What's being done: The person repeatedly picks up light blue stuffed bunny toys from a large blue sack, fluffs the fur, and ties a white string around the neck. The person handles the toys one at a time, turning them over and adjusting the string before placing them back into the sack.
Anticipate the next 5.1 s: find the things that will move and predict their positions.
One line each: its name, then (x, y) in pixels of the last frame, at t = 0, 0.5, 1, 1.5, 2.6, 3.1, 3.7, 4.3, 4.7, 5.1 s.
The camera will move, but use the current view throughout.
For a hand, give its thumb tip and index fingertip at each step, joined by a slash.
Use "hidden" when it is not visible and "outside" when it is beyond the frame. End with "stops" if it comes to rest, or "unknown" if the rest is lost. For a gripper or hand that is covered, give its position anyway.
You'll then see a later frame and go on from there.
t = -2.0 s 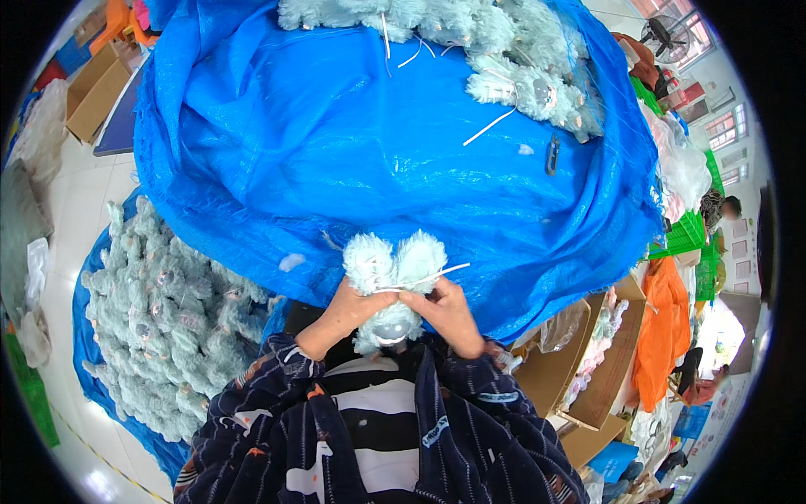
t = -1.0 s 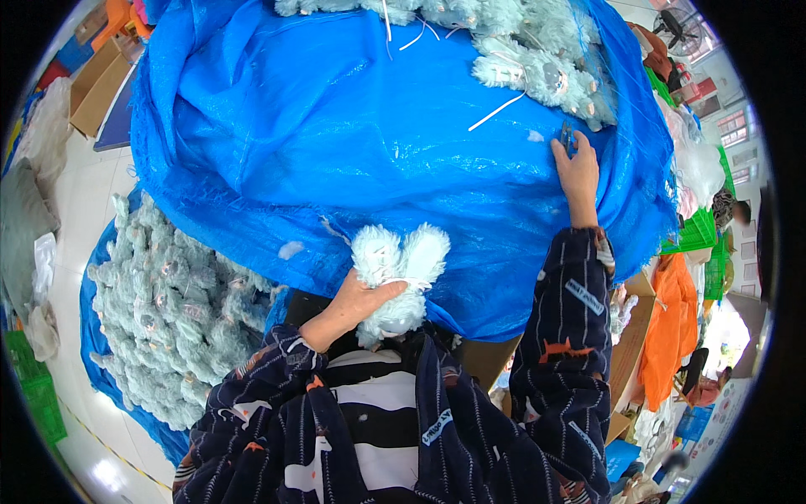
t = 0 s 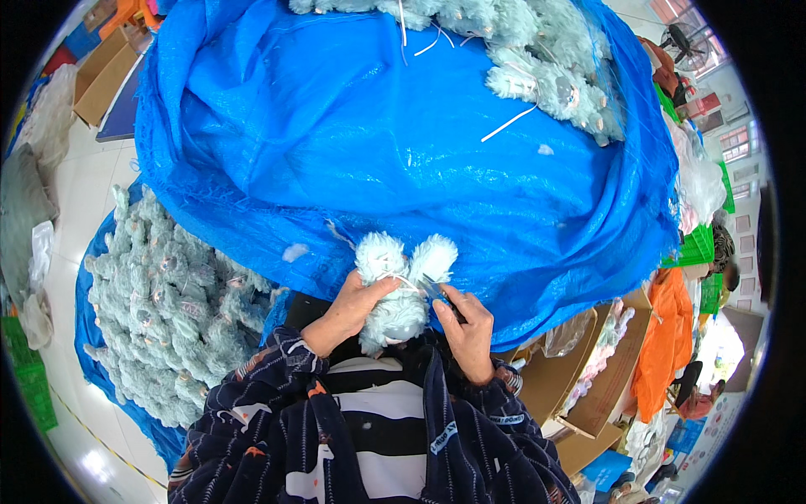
light blue plush bunny: (399, 294) (396, 293) (395, 293) (408, 260) (406, 245) (378, 234) (368, 222) (352, 237) stops
small dark thread snips: (435, 291) (477, 258) (562, 148) stops
left hand: (397, 280)/(401, 264) (391, 281)/(394, 267) (384, 284)/(389, 267) (394, 286)/(394, 249) (396, 305)/(390, 263) (387, 292)/(388, 271) (385, 288)/(376, 246) (371, 279)/(361, 235) (365, 273)/(363, 238) (353, 259)/(357, 231)
right hand: (437, 306)/(444, 290) (479, 267)/(488, 252) (500, 254)/(502, 233) (393, 314)/(425, 258) (446, 300)/(440, 285) (420, 304)/(428, 295) (431, 293)/(426, 283) (398, 311)/(410, 269) (392, 310)/(409, 273) (410, 305)/(424, 273)

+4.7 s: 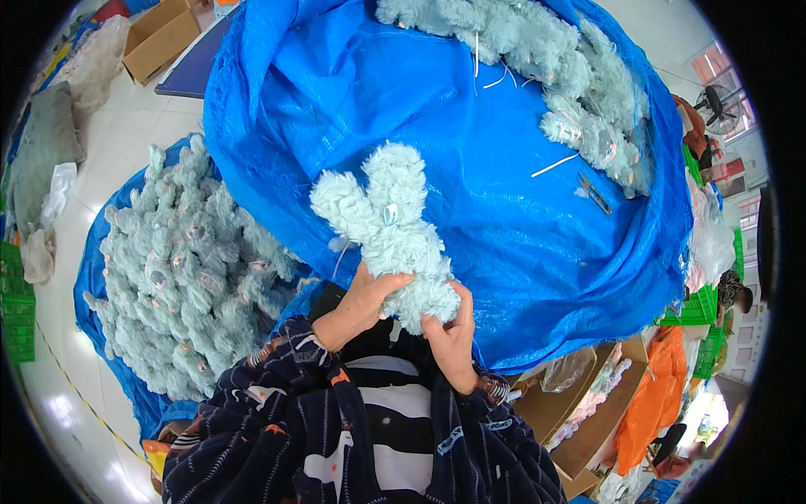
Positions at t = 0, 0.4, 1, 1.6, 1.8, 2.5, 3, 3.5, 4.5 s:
light blue plush bunny: (398, 244) (394, 241) (408, 248) (409, 248) (412, 252) (411, 250) (413, 243) (410, 246) (422, 251)
small dark thread snips: (594, 195) (594, 195) (594, 195) (594, 195) (594, 195) (594, 195) (596, 195) (610, 209) (440, 292)
left hand: (409, 275)/(408, 244) (400, 260)/(404, 236) (414, 278)/(406, 242) (417, 278)/(406, 241) (421, 283)/(407, 240) (419, 289)/(408, 248) (408, 272)/(401, 234) (403, 267)/(402, 235) (415, 272)/(409, 238)
right hand: (424, 315)/(444, 284) (443, 312)/(460, 285) (427, 297)/(432, 298) (430, 295)/(432, 296) (430, 296)/(433, 303) (430, 297)/(435, 304) (598, 209)/(604, 192) (596, 219)/(592, 202) (442, 305)/(450, 282)

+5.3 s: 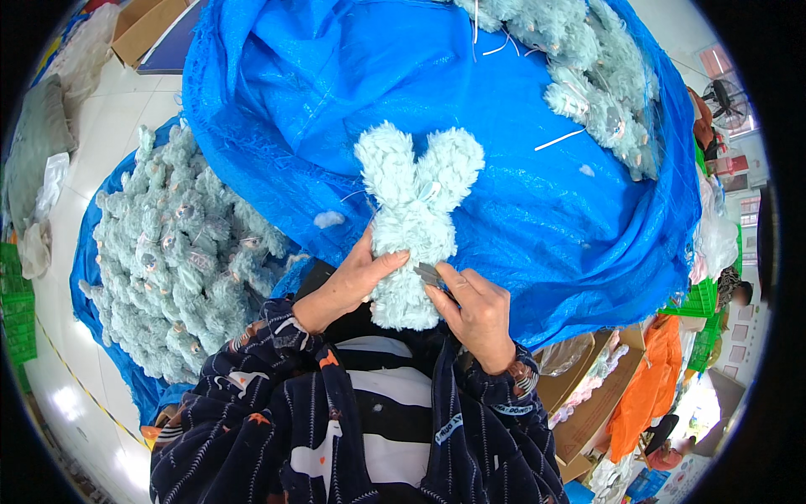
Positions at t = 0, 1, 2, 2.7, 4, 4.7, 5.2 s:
light blue plush bunny: (413, 228) (411, 229) (414, 233) (421, 238) stops
small dark thread snips: (431, 276) (436, 276) (433, 281) (455, 274) (425, 298) (441, 286) (439, 284)
left hand: (407, 252)/(397, 213) (403, 249)/(402, 216) (405, 251)/(407, 222) (412, 257)/(413, 227) stops
right hand: (433, 290)/(443, 269) (436, 290)/(446, 271) (432, 292)/(442, 271) (455, 287)/(460, 272) (424, 312)/(434, 289) (440, 302)/(451, 283) (435, 300)/(448, 282)

